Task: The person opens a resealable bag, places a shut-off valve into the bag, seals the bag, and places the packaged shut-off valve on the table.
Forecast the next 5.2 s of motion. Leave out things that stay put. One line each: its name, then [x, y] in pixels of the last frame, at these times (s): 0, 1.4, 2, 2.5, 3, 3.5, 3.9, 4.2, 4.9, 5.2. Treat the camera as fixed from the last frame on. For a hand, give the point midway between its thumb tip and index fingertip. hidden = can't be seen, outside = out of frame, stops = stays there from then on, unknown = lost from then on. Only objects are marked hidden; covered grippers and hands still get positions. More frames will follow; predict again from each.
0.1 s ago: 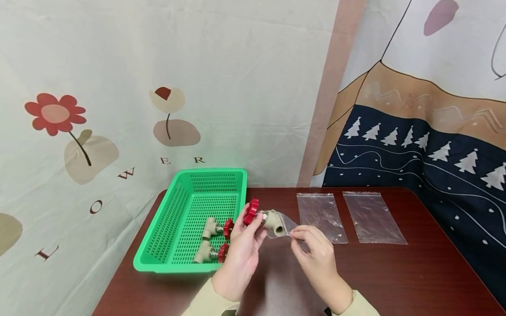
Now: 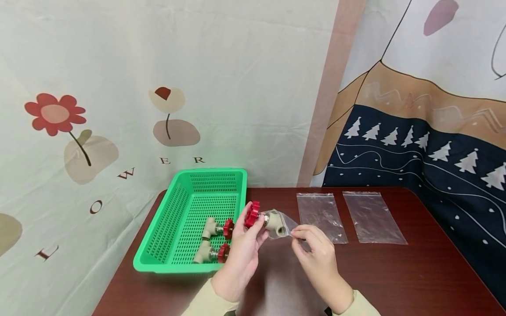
beige shut-off valve with red handwheel: [266, 219] [275, 225] [276, 237] [271, 236] [269, 236] [266, 226] [270, 226] [271, 227] [277, 227] [275, 226]
clear resealable plastic bag: [294, 235] [298, 239] [304, 245] [300, 243] [300, 243] [293, 241] [291, 241] [292, 240] [296, 237] [296, 236]
left hand: [250, 208] [257, 216] [267, 222] [265, 223] [271, 232] [261, 218] [259, 214] [261, 215] [264, 218] [261, 219]

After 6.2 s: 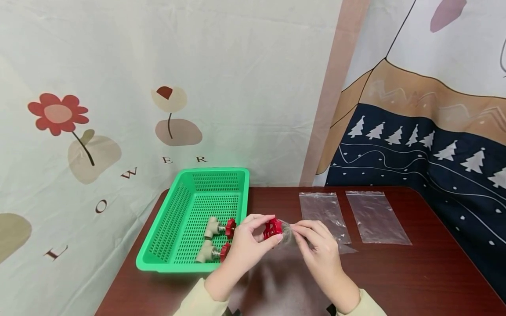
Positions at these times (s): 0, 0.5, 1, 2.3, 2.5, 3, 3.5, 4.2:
beige shut-off valve with red handwheel: [281, 232] [285, 238] [288, 242] [297, 246] [298, 247] [302, 247] [301, 246] [295, 247]
clear resealable plastic bag: [308, 245] [310, 249] [312, 250] [310, 255] [309, 256] [310, 254] [310, 255] [304, 249]
left hand: [272, 226] [274, 229] [277, 238] [275, 242] [274, 240] [275, 247] [277, 244] [276, 249]
right hand: [285, 230] [284, 231] [283, 231] [295, 226] [296, 225] [303, 220] [303, 220] [311, 214]

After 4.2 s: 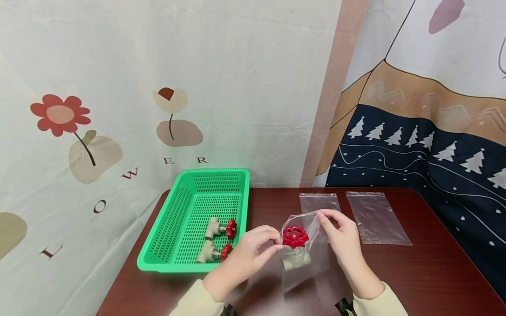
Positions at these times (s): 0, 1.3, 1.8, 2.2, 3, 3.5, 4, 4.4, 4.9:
beige shut-off valve with red handwheel: [296, 247] [294, 242] [290, 247] [300, 257] [300, 259] [305, 259] [299, 260] [298, 266] [298, 258]
clear resealable plastic bag: [304, 249] [296, 243] [292, 243] [298, 248] [298, 251] [301, 252] [297, 253] [297, 257] [297, 252]
left hand: [276, 249] [264, 236] [256, 228] [258, 234] [272, 239] [283, 235] [291, 235] stops
right hand: [311, 214] [305, 227] [309, 226] [307, 223] [303, 225] [297, 231] stops

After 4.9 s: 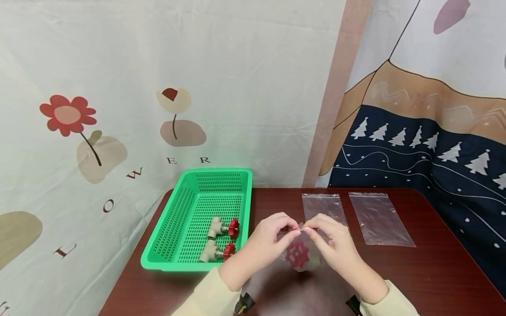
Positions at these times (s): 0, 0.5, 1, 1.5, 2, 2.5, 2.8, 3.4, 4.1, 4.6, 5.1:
beige shut-off valve with red handwheel: [300, 258] [298, 260] [302, 262] [306, 255] [310, 255] [312, 255] [307, 253] [317, 256] [316, 257] [306, 251] [278, 241]
clear resealable plastic bag: [300, 252] [298, 252] [301, 252] [304, 247] [307, 246] [308, 246] [304, 246] [313, 247] [313, 247] [303, 241] [279, 230]
left hand: [293, 234] [285, 236] [281, 239] [276, 242] [273, 244] [268, 243] [265, 243] [231, 225] [141, 219] [147, 233] [146, 232]
right hand: [296, 232] [300, 228] [301, 228] [307, 227] [311, 222] [313, 220] [312, 221] [313, 223] [316, 225] [304, 221] [289, 206]

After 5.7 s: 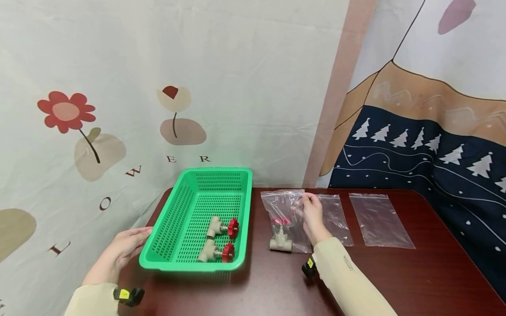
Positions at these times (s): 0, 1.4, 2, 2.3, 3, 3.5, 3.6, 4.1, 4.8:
beige shut-off valve with red handwheel: [281, 233] [277, 229] [271, 223] stops
clear resealable plastic bag: [285, 221] [283, 217] [277, 214] stops
right hand: [296, 195] [272, 225] [266, 218] [270, 217] [314, 210] [340, 215] [339, 217] [340, 220] [337, 210]

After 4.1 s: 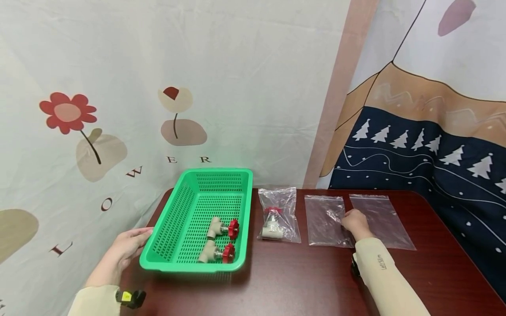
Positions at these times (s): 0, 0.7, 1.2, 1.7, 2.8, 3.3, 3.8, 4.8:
clear resealable plastic bag: [328, 220] [330, 224] [325, 216] [316, 214] [310, 229] [302, 239] [299, 249] [290, 240]
left hand: [145, 231] [145, 231] [145, 230] [145, 231] [205, 214] [258, 229] [269, 239] [270, 238]
right hand: [340, 221] [337, 211] [331, 206] [327, 203] [317, 212] [303, 218] [294, 225] [283, 220]

